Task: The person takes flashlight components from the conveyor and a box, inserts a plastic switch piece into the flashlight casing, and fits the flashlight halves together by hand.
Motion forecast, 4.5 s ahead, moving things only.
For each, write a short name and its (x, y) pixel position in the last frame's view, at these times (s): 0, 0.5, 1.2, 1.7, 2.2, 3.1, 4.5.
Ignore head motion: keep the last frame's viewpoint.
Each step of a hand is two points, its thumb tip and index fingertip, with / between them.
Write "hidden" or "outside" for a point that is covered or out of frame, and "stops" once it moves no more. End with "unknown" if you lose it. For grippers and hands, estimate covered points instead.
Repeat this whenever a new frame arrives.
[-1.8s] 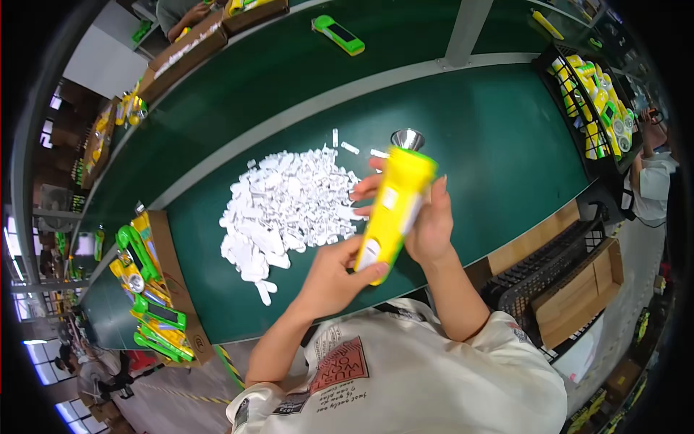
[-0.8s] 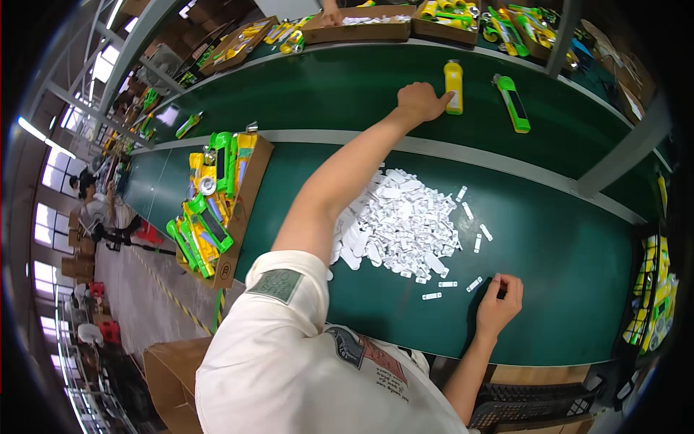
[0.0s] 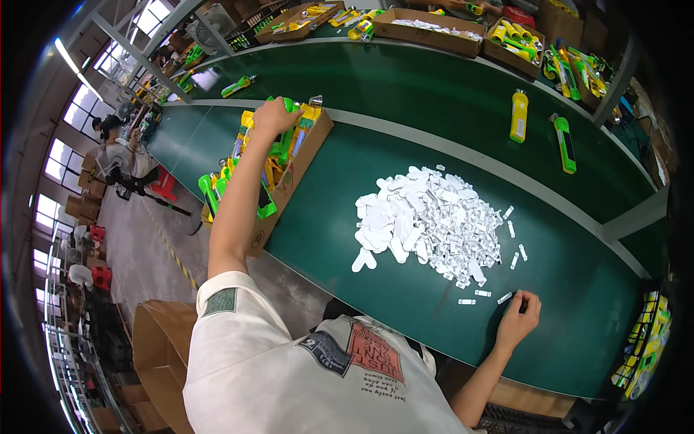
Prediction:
yellow and green flashlight: (236, 86) (236, 86) (236, 86) (236, 86) (236, 86) (235, 78) (436, 251)
left hand: (301, 112)/(280, 108) (292, 117)/(274, 109) (287, 116)/(271, 118) (261, 91)/(253, 94) (227, 91)/(225, 81) (238, 82)/(234, 75) (435, 225)/(445, 209)
right hand: (521, 295)/(520, 295) (522, 294)/(522, 296) (524, 293)/(523, 296) (525, 302)/(527, 299) (533, 325)/(545, 314) (528, 324)/(542, 313) (450, 278)/(440, 271)

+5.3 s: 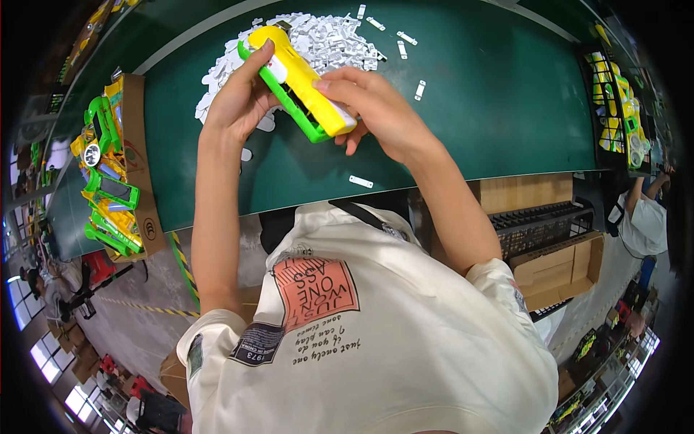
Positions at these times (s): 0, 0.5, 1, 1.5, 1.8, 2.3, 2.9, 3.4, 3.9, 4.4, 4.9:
yellow and green flashlight: (295, 85) (309, 77) (310, 80) (344, 78) (367, 89) (415, 75) (432, 74) (441, 70) (407, 60) (394, 71) (379, 74)
small white plastic switch piece: (361, 181) (361, 181) (361, 181) (361, 181) (361, 181) (361, 181) (366, 178) (372, 156) (372, 136) stops
left hand: (267, 45)/(286, 45) (294, 44)/(300, 47) (303, 76)/(296, 58) (339, 93)/(321, 63) (357, 92)/(345, 67) (347, 157)/(344, 139) (361, 186)/(357, 176) (361, 162)/(356, 157) (355, 164)/(353, 156) (361, 154)/(339, 126) (359, 138)/(329, 106)
right hand: (317, 89)/(313, 107) (315, 107)/(326, 64) (331, 103)/(324, 68) (343, 81)/(327, 64) (372, 61)/(342, 79) (425, 49)/(380, 50) (442, 52)/(400, 49) (443, 49)/(410, 42) (418, 36)/(389, 37) (404, 50)/(375, 55) (395, 67)/(370, 61)

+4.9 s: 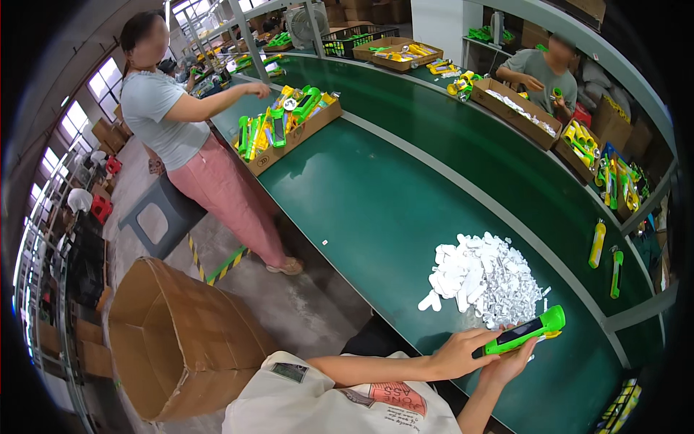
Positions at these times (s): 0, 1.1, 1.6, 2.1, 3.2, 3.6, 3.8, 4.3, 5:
yellow and green flashlight: (523, 332) (534, 282) (509, 279) (482, 294) (423, 269) (425, 274) (419, 261) (428, 270) (392, 247)
left hand: (494, 358)/(499, 331) (345, 334)/(346, 328) (307, 295)/(305, 291) (302, 298)/(300, 296) (417, 275)/(431, 247) (418, 278)/(429, 258) (417, 271)/(425, 259) (421, 265)/(438, 265) (384, 236)/(411, 242)
right hand: (537, 339)/(529, 324) (548, 280)/(531, 270) (526, 280)/(512, 270) (502, 304)/(491, 285) (436, 265)/(431, 260) (438, 267)/(435, 261) (432, 260)/(433, 253) (432, 259)/(440, 262) (429, 275)/(433, 273)

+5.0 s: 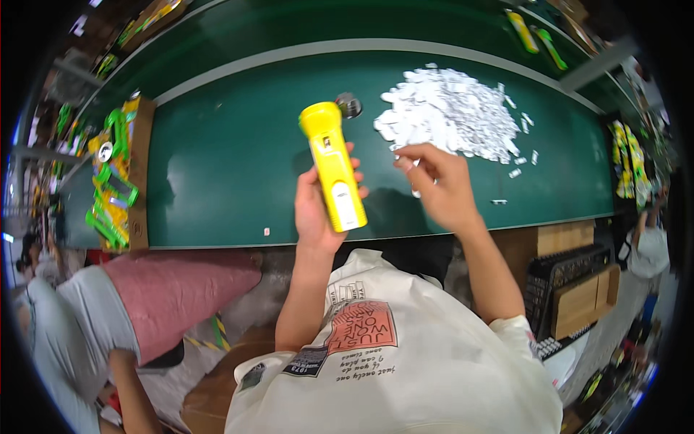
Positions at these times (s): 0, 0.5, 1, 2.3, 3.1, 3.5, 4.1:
yellow and green flashlight: (333, 166) (323, 153) (322, 156) (337, 162) (307, 164) (313, 167) (343, 160)
left hand: (315, 165)/(345, 142) (312, 165)/(327, 141) (311, 169)/(325, 138) (340, 188)/(311, 157) (313, 191)/(294, 166) (319, 199)/(300, 172) (347, 196)/(323, 166)
right hand: (405, 160)/(403, 153) (351, 202)/(362, 166) (349, 196)/(360, 166) (344, 210)/(341, 194) unknown

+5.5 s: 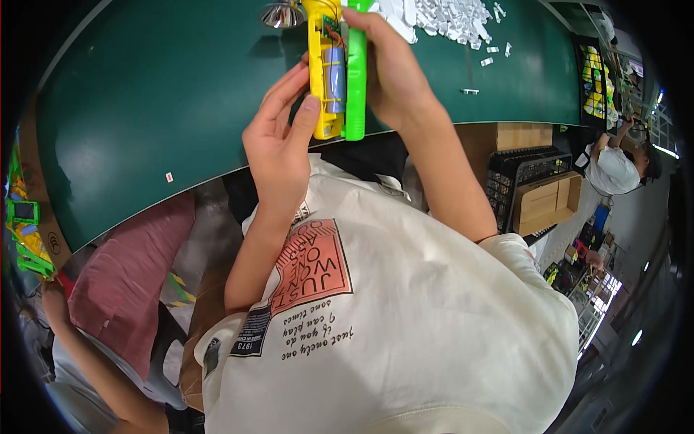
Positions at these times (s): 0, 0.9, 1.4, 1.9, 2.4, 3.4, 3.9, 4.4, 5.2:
yellow and green flashlight: (338, 67) (403, 98) (479, 105) (536, 146) (527, 141) (490, 109) (472, 105) (462, 105) (446, 84)
small white plastic switch piece: (468, 91) (468, 91) (468, 91) (468, 91) (452, 106) (397, 112) (396, 104) (397, 106) (296, 93)
left hand: (315, 104)/(311, 77) (351, 103)/(349, 72) (372, 111)/(369, 96) (457, 101)/(451, 91) (458, 97)/(453, 96) (391, 101)/(394, 87) (387, 90)/(393, 81) (386, 92)/(393, 75) (295, 101)/(299, 72)
right hand: (351, 16)/(321, 36) (451, 18)/(383, 10) (525, 80)/(469, 55) (569, 147)/(544, 115) (566, 138)/(532, 101) (535, 83)/(479, 51) (526, 75)/(446, 48) (514, 68)/(445, 46) (489, 59)/(432, 42)

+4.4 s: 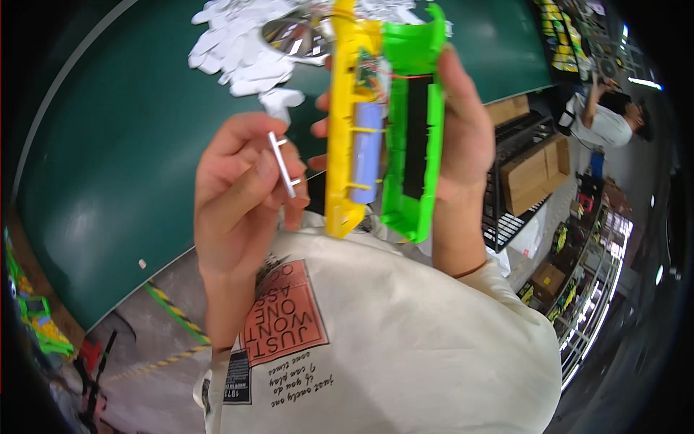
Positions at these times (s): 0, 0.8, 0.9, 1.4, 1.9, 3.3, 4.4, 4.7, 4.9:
yellow and green flashlight: (383, 119) (363, 95) (362, 92) (375, 100) (382, 94) (384, 85) (389, 86) (380, 74) (378, 74)
small white plastic switch piece: (283, 164) (205, 164) (201, 162) (217, 147) (239, 133) (232, 134) (228, 117) stops
left hand: (263, 155)/(279, 121) (208, 171)/(204, 138) (206, 171)/(199, 137) (221, 164)/(205, 119) (243, 159)/(224, 111) (239, 146)/(220, 121) (231, 139)/(222, 105) (233, 135)/(228, 102) (232, 132)/(228, 103)
right hand: (441, 48)/(343, 52) (411, 45)/(337, 47) (410, 44)/(338, 46) (419, 54)/(349, 56) (424, 48)/(356, 48) (425, 46)/(368, 40) (431, 43)/(373, 39) (420, 29)/(358, 29) (419, 28)/(359, 30)

